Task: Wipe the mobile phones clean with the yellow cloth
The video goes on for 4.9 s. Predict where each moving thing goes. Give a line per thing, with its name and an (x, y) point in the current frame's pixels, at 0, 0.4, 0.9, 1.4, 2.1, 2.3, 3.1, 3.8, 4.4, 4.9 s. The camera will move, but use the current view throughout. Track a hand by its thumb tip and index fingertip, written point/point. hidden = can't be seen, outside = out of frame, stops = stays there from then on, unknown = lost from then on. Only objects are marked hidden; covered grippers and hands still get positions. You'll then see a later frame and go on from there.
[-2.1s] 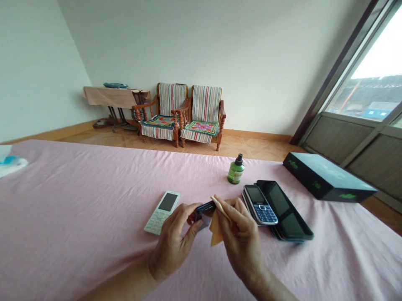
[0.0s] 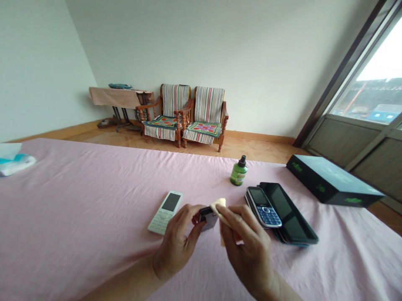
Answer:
black keypad phone: (208, 217) (209, 217) (210, 212) (203, 220) (208, 214) (207, 215) (214, 219) (220, 228) (214, 228) (221, 227)
yellow cloth: (220, 211) (222, 222) (212, 229) (219, 210) (219, 225) (217, 239) (248, 239) (246, 235) (227, 215) (238, 250)
left hand: (203, 222)/(208, 212) (203, 224)/(209, 213) (205, 223)/(209, 211) (205, 225)/(210, 214) (203, 222)/(207, 213) (202, 221)/(205, 212) (204, 219)/(203, 202) (208, 226)/(215, 221) stops
right hand: (225, 222)/(214, 207) (228, 219)/(218, 211) (216, 231)/(204, 225) (218, 230)/(208, 211) (220, 215)/(213, 204) (213, 220)/(212, 234) (235, 224)/(241, 241) (244, 216)/(236, 217) (226, 233)/(215, 230) (241, 228)/(240, 246)

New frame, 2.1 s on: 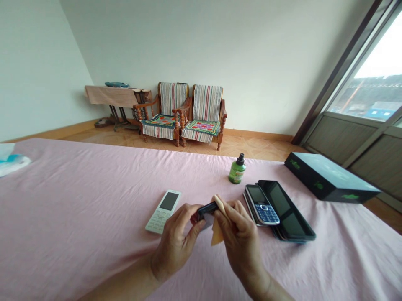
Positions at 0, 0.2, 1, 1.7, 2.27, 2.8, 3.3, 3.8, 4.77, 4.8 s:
black keypad phone: (206, 213) (205, 214) (212, 218) (219, 226) (213, 226) (220, 226) (216, 218) stops
yellow cloth: (217, 224) (215, 237) (246, 237) (244, 233) (225, 214) (237, 248) (241, 229) (238, 230) (235, 233) (235, 231)
left hand: (201, 221)/(205, 212) (200, 220)/(203, 211) (202, 218)/(201, 201) (206, 224)/(213, 219) (207, 224)/(214, 219) (209, 225)/(214, 221) (205, 220)/(208, 216) stops
right hand: (218, 214)/(211, 203) (211, 219)/(210, 232) (233, 223)/(239, 239) (242, 214)/(234, 215) (224, 232)/(213, 229) (239, 226)/(239, 244) (241, 216)/(233, 218) (244, 222)/(235, 206) (240, 219)/(229, 208) (241, 218)/(230, 208)

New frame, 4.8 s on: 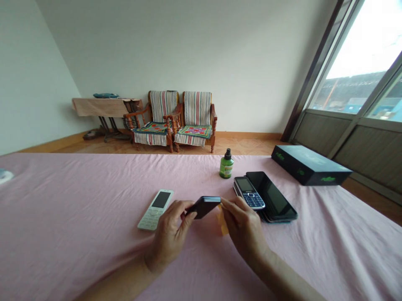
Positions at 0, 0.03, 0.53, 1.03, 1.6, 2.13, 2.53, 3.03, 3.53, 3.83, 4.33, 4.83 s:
black keypad phone: (203, 207) (205, 208) (206, 233) (209, 220) (205, 230) stops
yellow cloth: (222, 219) (223, 217) (228, 210) (230, 209) (227, 213) (212, 209) (213, 227) (215, 219) (209, 211) (210, 210) stops
left hand: (194, 212)/(197, 208) (194, 213)/(197, 208) (206, 218)/(213, 222) (216, 202)/(221, 191) (206, 253)/(204, 188) (202, 258)/(201, 190) (202, 257)/(202, 191) (203, 260)/(203, 192) (203, 260)/(203, 192) (203, 260)/(204, 192) stops
right hand: (227, 206)/(217, 198) (227, 205)/(218, 198) (232, 200)/(226, 198) (234, 198)/(227, 199) (229, 205)/(220, 198) (219, 212)/(207, 212) (223, 238)/(207, 240) (221, 213)/(209, 212) (217, 215)/(208, 220) (217, 213)/(206, 215) stops

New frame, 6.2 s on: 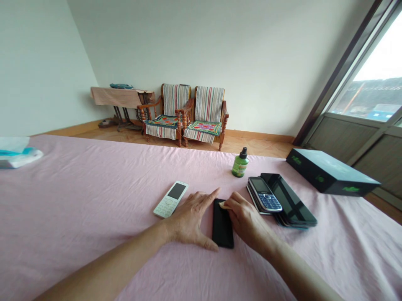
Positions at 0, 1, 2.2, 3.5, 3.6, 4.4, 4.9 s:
black keypad phone: (222, 224) (222, 224) (222, 224) (222, 224) (222, 224) (234, 220) (239, 224)
yellow cloth: (223, 205) (217, 204) (220, 224) (229, 249) (236, 234) (266, 222) (281, 215)
left hand: (218, 253)/(220, 190) (218, 253)/(219, 187) (217, 252)/(215, 182) (218, 250)/(217, 185) (217, 254)/(217, 186) (233, 249)/(239, 183) (243, 258)/(240, 188)
right hand: (232, 208)/(224, 215) (223, 208)/(212, 208) (225, 238)/(209, 240) (241, 259)/(223, 260) (246, 245)/(231, 240) (275, 226)/(261, 218) (290, 215)/(279, 205)

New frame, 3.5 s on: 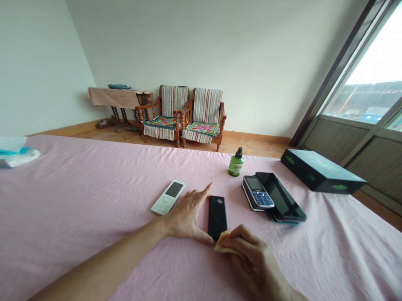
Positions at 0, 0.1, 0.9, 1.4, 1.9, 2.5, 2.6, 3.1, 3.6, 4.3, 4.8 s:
black keypad phone: (217, 218) (217, 218) (225, 215) (231, 219) (248, 195) (261, 185) (260, 190) stops
yellow cloth: (223, 242) (229, 228) (257, 216) (271, 210) (302, 202) (292, 204) (290, 204) (277, 212) (271, 216) (244, 225) (216, 209)
white keypad phone: (168, 197) (168, 197) (168, 197) (168, 197) (168, 197) (168, 197) (168, 197) (172, 195) (200, 225) (214, 242) (214, 242)
left hand: (213, 245)/(212, 183) (212, 248)/(213, 184) (227, 243)/(233, 180) (236, 252)/(235, 186) (253, 221)/(246, 165) (272, 201)/(253, 159) (257, 189)/(242, 154) (176, 203)/(172, 174) (205, 219)/(197, 186) (201, 279)/(206, 194) (211, 280)/(211, 209)
right hand: (234, 252)/(217, 253) (238, 239)/(225, 234) (265, 220)/(252, 212) (279, 209)/(269, 200) (316, 203)/(309, 193) (302, 204)/(295, 193) (300, 204)/(293, 194) (286, 214)/(279, 204) (280, 218)/(270, 209) (249, 225)/(238, 221) (224, 209)/(215, 214)

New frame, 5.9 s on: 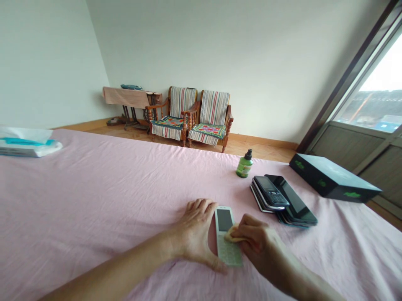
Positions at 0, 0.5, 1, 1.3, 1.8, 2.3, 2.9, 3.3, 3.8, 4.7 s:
yellow cloth: (232, 234) (219, 209) (221, 221) (219, 208) (218, 217) (229, 233) (232, 234) (229, 222) (232, 232) (219, 211)
left hand: (227, 275)/(224, 212) (227, 276)/(221, 211) (227, 272)/(222, 217) (224, 272)/(222, 213) (224, 272)/(220, 219) (223, 272)/(223, 214) (223, 272)/(223, 212) (224, 273)/(223, 212) (224, 275)/(222, 212) (228, 273)/(222, 216)
right hand: (243, 239)/(229, 246) (228, 215)/(215, 217) (231, 231)/(215, 234) (229, 211)/(215, 216) (229, 222)/(219, 232) (237, 233)/(229, 242) (241, 237)/(232, 244) (239, 223)/(229, 229) (241, 231)/(232, 241) (227, 214)/(217, 217)

